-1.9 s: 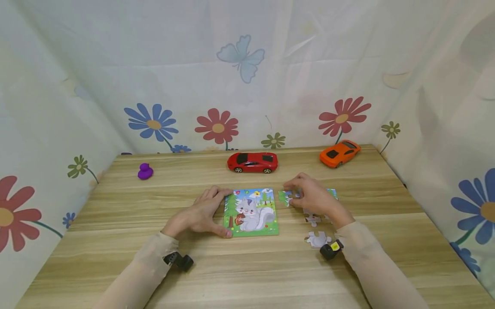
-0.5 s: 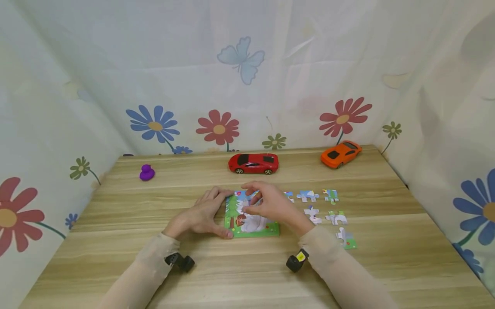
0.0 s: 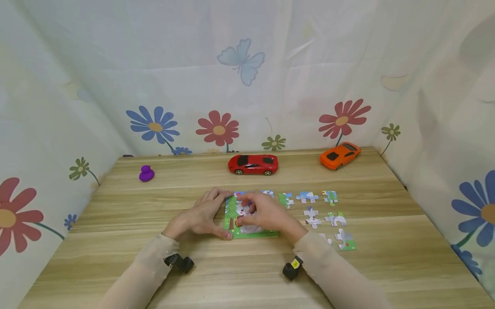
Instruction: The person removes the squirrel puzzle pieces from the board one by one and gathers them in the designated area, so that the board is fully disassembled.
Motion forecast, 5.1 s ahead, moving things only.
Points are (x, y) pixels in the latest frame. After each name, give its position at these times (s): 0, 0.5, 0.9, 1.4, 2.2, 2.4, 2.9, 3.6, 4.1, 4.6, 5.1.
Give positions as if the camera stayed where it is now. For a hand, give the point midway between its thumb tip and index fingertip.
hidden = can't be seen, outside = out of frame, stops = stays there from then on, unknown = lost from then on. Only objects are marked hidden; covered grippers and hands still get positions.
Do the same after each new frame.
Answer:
green and white puzzle piece with tree and squirrel face: (239, 211) (240, 211) (239, 211) (239, 211) (240, 210) (240, 210) (241, 204) (269, 180) (294, 191) (293, 211) (291, 219)
right hand: (232, 208) (231, 211) (230, 212) (230, 211) (230, 211) (230, 211) (233, 204) (260, 183) (284, 191) (283, 211) (281, 217)

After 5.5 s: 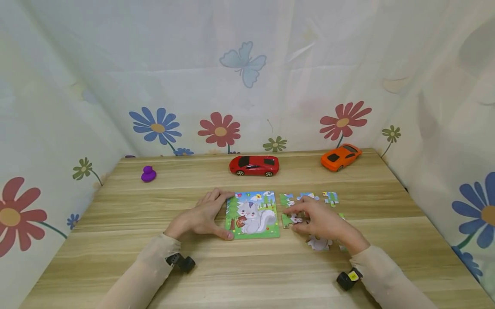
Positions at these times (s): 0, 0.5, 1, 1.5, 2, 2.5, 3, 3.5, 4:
right hand: (282, 218) (282, 218) (282, 216) (268, 202) (246, 195) (235, 213) (235, 222) stops

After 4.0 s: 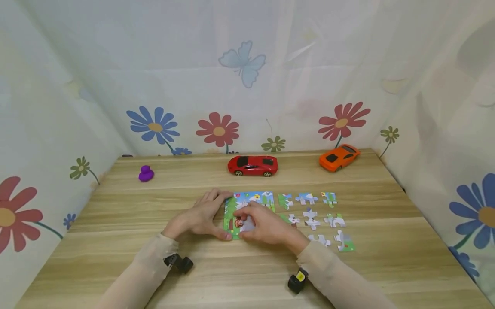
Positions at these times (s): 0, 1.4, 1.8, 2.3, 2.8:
green corner puzzle piece with brown acorn: (237, 225) (250, 205) (274, 187) (289, 203) (292, 231)
right hand: (233, 223) (246, 203) (268, 189) (284, 203) (288, 229)

